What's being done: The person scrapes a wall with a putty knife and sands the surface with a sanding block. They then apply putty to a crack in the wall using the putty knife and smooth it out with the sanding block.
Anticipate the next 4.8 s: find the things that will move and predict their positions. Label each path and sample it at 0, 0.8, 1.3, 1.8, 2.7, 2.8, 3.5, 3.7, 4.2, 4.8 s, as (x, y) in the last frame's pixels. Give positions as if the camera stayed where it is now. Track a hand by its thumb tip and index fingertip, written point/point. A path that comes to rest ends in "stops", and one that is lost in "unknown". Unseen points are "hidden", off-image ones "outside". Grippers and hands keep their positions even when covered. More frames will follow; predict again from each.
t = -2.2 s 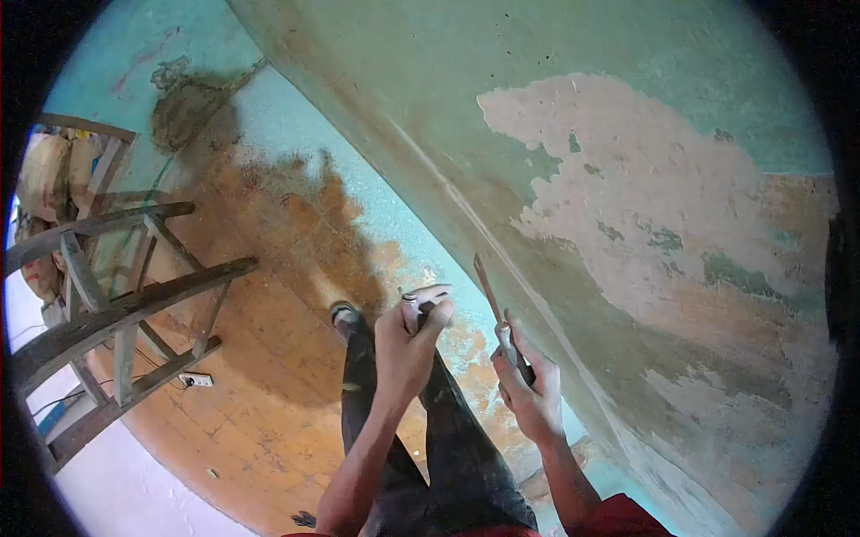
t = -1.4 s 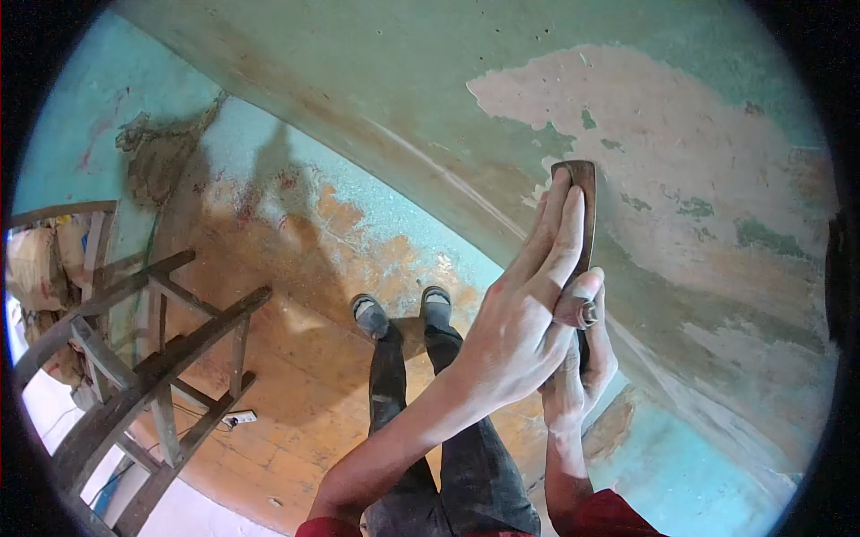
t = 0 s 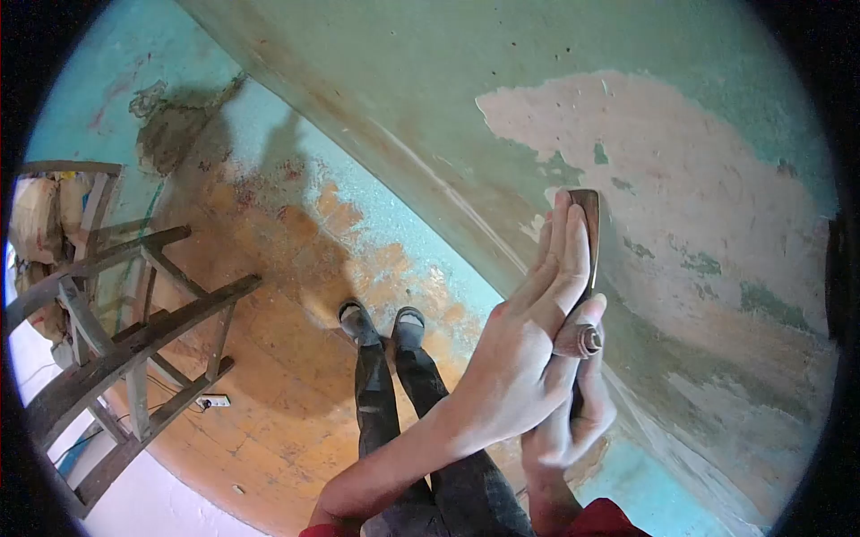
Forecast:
putty knife with dark handle: (591, 279) (592, 289) (572, 248) (553, 222) (562, 219) (561, 209) (558, 239) (529, 199) (592, 254) (577, 206)
rolled piece of sandpaper: (580, 341) (581, 341) (568, 296) (554, 262) (558, 273) (560, 265) (553, 284) (529, 239) (589, 315) (576, 284)
left hand: (596, 297)/(568, 199) (599, 311)/(576, 207) (581, 268)/(543, 178) (563, 245)/(523, 159) (548, 214)/(506, 120) (549, 213)/(503, 121) (563, 260)/(529, 175) (548, 215)/(497, 140) (584, 283)/(568, 179) (577, 281)/(533, 164)
right hand: (563, 362)/(581, 300) (558, 374)/(584, 317) (551, 364)/(567, 301) (537, 337)/(561, 269) (538, 334)/(565, 268) (538, 320)/(570, 256) (530, 351)/(553, 290) (516, 327)/(533, 262) (565, 360)/(582, 299) (544, 360)/(568, 289)

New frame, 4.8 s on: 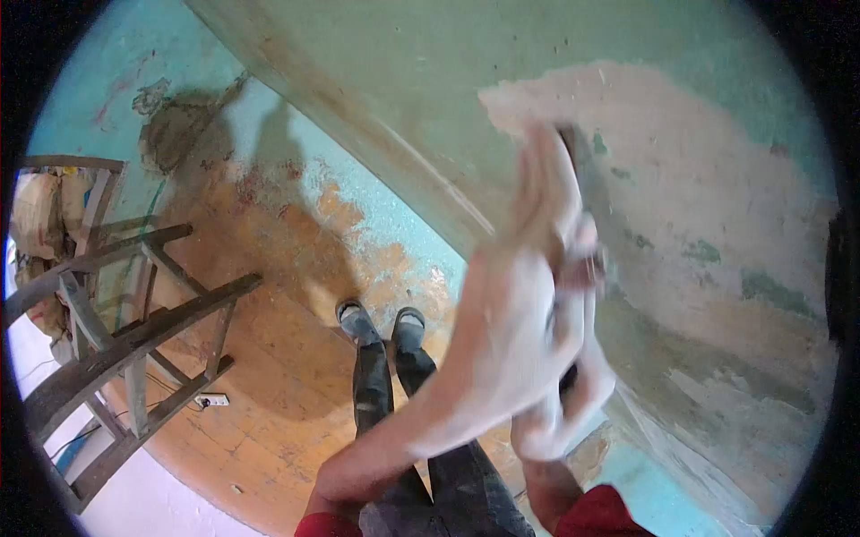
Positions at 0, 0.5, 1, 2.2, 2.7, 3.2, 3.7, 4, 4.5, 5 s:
putty knife with dark handle: (580, 195) (592, 207) (601, 194) (629, 300) (623, 329) (646, 310) (647, 309) (652, 322) (660, 332) (651, 331)
rolled piece of sandpaper: (580, 273) (593, 286) (604, 291) (617, 364) (620, 381) (631, 387) (631, 378) (637, 388) (648, 399) (634, 392)
left hand: (581, 269)/(536, 155) (586, 278)/(558, 135) (599, 263)/(569, 122) (624, 330)/(627, 241) (631, 349)/(634, 269) (633, 348)/(645, 267) (628, 353)/(641, 246) (640, 349)/(657, 254) (646, 365)/(661, 270) (650, 349)/(651, 269)
right hand: (550, 350)/(572, 279) (550, 355)/(570, 287) (557, 347)/(567, 291) (560, 387)/(585, 343) (590, 389)/(610, 344) (596, 399)/(609, 348) (603, 397)/(636, 341) (599, 410)/(624, 351) (620, 417)/(649, 358) (602, 418)/(624, 356)

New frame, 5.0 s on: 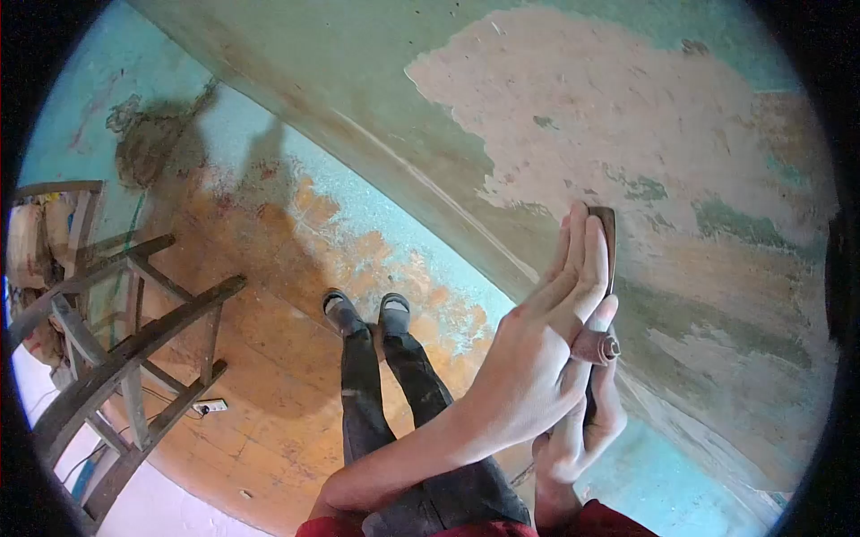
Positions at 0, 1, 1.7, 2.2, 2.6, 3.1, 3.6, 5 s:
putty knife with dark handle: (610, 282) (604, 239) (585, 196) (583, 188) (535, 311) (489, 355) (575, 230) (567, 206)
rolled piece of sandpaper: (595, 346) (611, 329) (619, 303) (605, 300) (526, 289) (414, 309) (569, 312) (554, 293)
left hand: (608, 300)/(599, 216) (592, 316)/(578, 204) (600, 312)/(564, 197) (590, 321)/(568, 193) (537, 274)/(527, 209) (435, 303)/(440, 287) (581, 269)/(555, 159) (570, 255)/(540, 129)
right hand: (570, 378)/(589, 312) (560, 385)/(576, 332) (565, 365)/(593, 299) (560, 372)/(584, 310) (508, 344)/(525, 296) (495, 379)/(496, 349) (551, 331)/(572, 263) (540, 329)/(556, 249)

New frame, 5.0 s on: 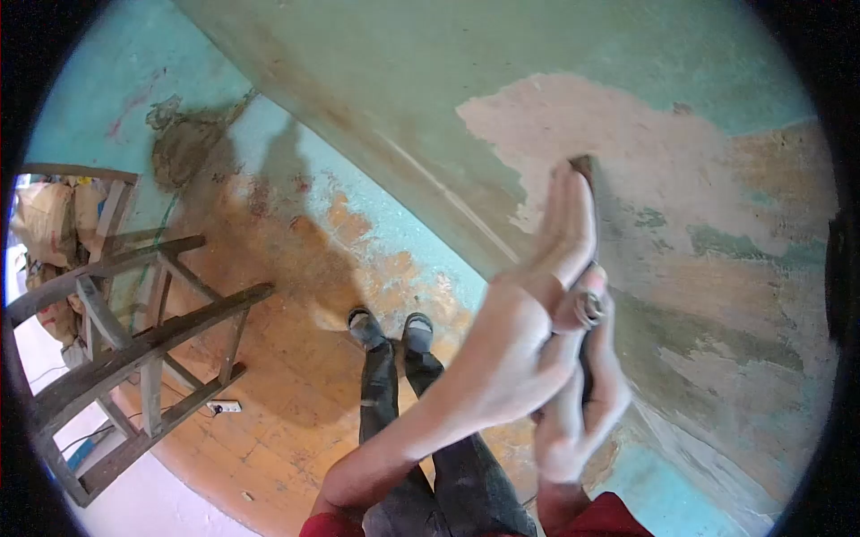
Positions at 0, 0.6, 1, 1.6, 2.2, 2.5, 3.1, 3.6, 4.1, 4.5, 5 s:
putty knife with dark handle: (594, 235) (528, 431) (518, 486) (562, 430) hidden hidden hidden hidden hidden hidden hidden
rolled piece of sandpaper: (580, 310) (360, 374) hidden hidden (601, 97) (470, 166) (513, 154) (578, 231) (598, 284) (589, 288) (736, 326)
left hand: (596, 278)/(575, 168) (366, 378)/(361, 373) (313, 449)/(319, 452) (318, 356)/(343, 354) (628, 70)/(600, 112) (470, 147)/(479, 159) (516, 123)/(521, 150) (583, 211)/(582, 235) (611, 259)/(602, 266) (596, 271)/(597, 284) (753, 315)/(731, 330)
right hand: (566, 344)/(583, 273) (526, 436)/(523, 414) (511, 490)/(512, 490) (561, 432)/(558, 439) (603, 404)/(597, 410) (621, 388)/(615, 393) (640, 370)/(635, 372) (649, 373)/(644, 371) (656, 381)/(652, 376) (658, 382)/(654, 374) (655, 390)/(652, 380)

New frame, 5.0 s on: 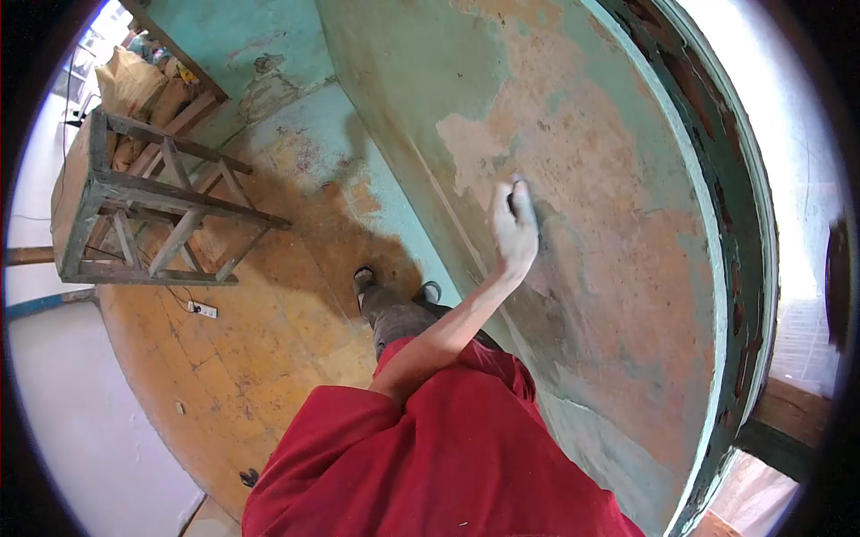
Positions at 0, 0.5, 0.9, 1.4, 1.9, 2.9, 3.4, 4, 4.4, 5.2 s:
putty knife with dark handle: hidden hidden (533, 309) (549, 308) (533, 280) (529, 284) (536, 304) (538, 307) (526, 294) (525, 291)
rolled piece of sandpaper: (515, 195) (523, 200) (460, 210) (532, 285) (527, 269) (527, 263) (536, 277) (533, 280) (526, 266) (523, 268)
left hand: (518, 186)/(520, 204) (527, 202)/(520, 209) (462, 206)/(464, 219) (551, 290)/(545, 259) (546, 277)/(527, 284) (548, 269)/(527, 281) (555, 281)/(535, 282) (551, 288)/(532, 283) (541, 269)/(523, 282) (536, 272)/(529, 276)
right hand: (545, 353)/(546, 348) (533, 356)/(535, 348) (532, 340)/(539, 317) (543, 334)/(561, 308) (522, 313)/(544, 288) (517, 309)/(540, 284) (529, 322)/(548, 297) (530, 329)/(549, 306) (513, 313)/(532, 286) (518, 316)/(536, 290)

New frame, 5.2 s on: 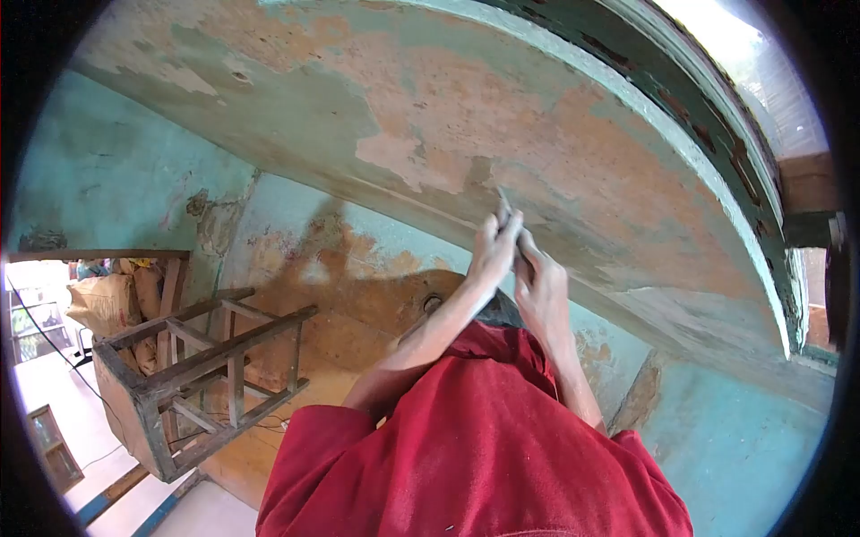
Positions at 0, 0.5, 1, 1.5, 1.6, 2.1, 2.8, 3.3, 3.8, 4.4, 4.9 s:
putty knife with dark handle: (517, 238) (513, 235) (513, 232) (515, 225) (513, 225) (532, 233) (525, 233) (526, 224) (512, 217) (532, 229) (524, 232)
rolled piece of sandpaper: (504, 219) (499, 213) (495, 214) (496, 213) (495, 215) (515, 215) (508, 213) (507, 204) (492, 196) (515, 213) (507, 214)
left hand: (516, 214)/(515, 219) (513, 212)/(512, 218) (508, 210)/(511, 224) (511, 210)/(513, 218) (507, 210)/(512, 217) (530, 210)/(520, 231) (523, 213)/(515, 233) (523, 199)/(515, 220) (511, 188)/(506, 211) (528, 205)/(520, 225) (519, 208)/(514, 223)
right hand: (523, 264)/(523, 232) (517, 256)/(515, 227) (520, 258)/(518, 227) (520, 257)/(517, 223) (522, 254)/(518, 220) (540, 262)/(542, 224) (529, 262)/(532, 230) (529, 257)/(530, 222) (524, 248)/(523, 214) (534, 259)/(534, 225) (527, 258)/(527, 221)

